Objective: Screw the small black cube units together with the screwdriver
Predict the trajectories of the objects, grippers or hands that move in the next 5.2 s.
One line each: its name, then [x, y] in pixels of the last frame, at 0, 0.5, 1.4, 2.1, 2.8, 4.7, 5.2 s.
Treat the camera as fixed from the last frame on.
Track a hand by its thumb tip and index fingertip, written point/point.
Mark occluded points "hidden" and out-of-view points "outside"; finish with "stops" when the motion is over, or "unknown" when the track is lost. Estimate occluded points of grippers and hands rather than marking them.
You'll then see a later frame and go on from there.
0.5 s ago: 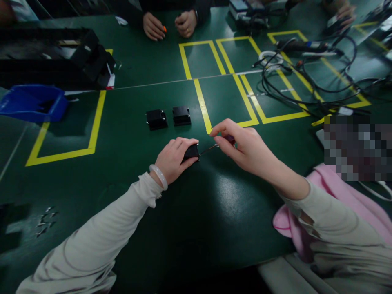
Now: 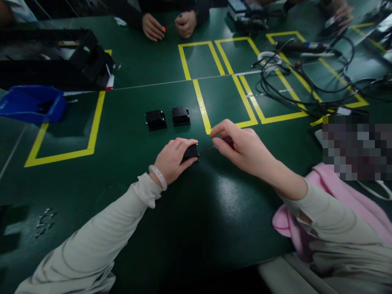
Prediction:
small purple-handled screwdriver: [219, 145] [218, 146] [218, 147] [218, 147] [220, 147] [227, 130] [222, 128]
left hand: [196, 158]/[197, 143] [195, 157]/[196, 143] [194, 158]/[194, 140] [195, 156]/[194, 154] [196, 155]/[194, 154] unknown
right hand: [214, 142]/[212, 139] [214, 143]/[211, 139] [214, 144]/[211, 142] [215, 147]/[209, 140] [215, 145]/[211, 143] [219, 132]/[223, 135] [218, 135]/[218, 131]

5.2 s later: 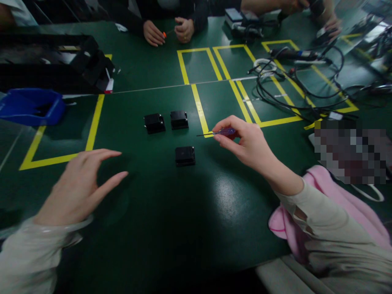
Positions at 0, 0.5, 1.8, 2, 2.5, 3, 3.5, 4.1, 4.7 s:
small purple-handled screwdriver: [219, 132] [221, 135] [220, 141] [220, 140] [220, 142] stops
small black cube unit: [185, 156] [188, 156] [195, 159] stops
left hand: [120, 171]/[117, 155] [194, 162]/[190, 150] [200, 166]/[200, 153] stops
right hand: [215, 138]/[214, 135] [217, 131]/[222, 135] [216, 137]/[218, 139] [220, 136]/[219, 137] [215, 137]/[220, 140] [215, 135]/[219, 140] [218, 137]/[215, 136] [214, 138]/[213, 138] [218, 138]/[211, 132]

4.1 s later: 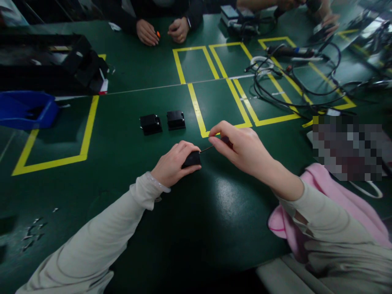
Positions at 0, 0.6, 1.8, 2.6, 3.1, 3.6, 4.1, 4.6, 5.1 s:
right hand: [211, 139]/[210, 138] [215, 139]/[208, 133] [213, 139]/[212, 139] [210, 140]/[212, 141] [210, 142]/[210, 142] [211, 142]/[209, 141] [209, 142]/[214, 146] [211, 144]/[213, 144] [212, 143]/[210, 140]

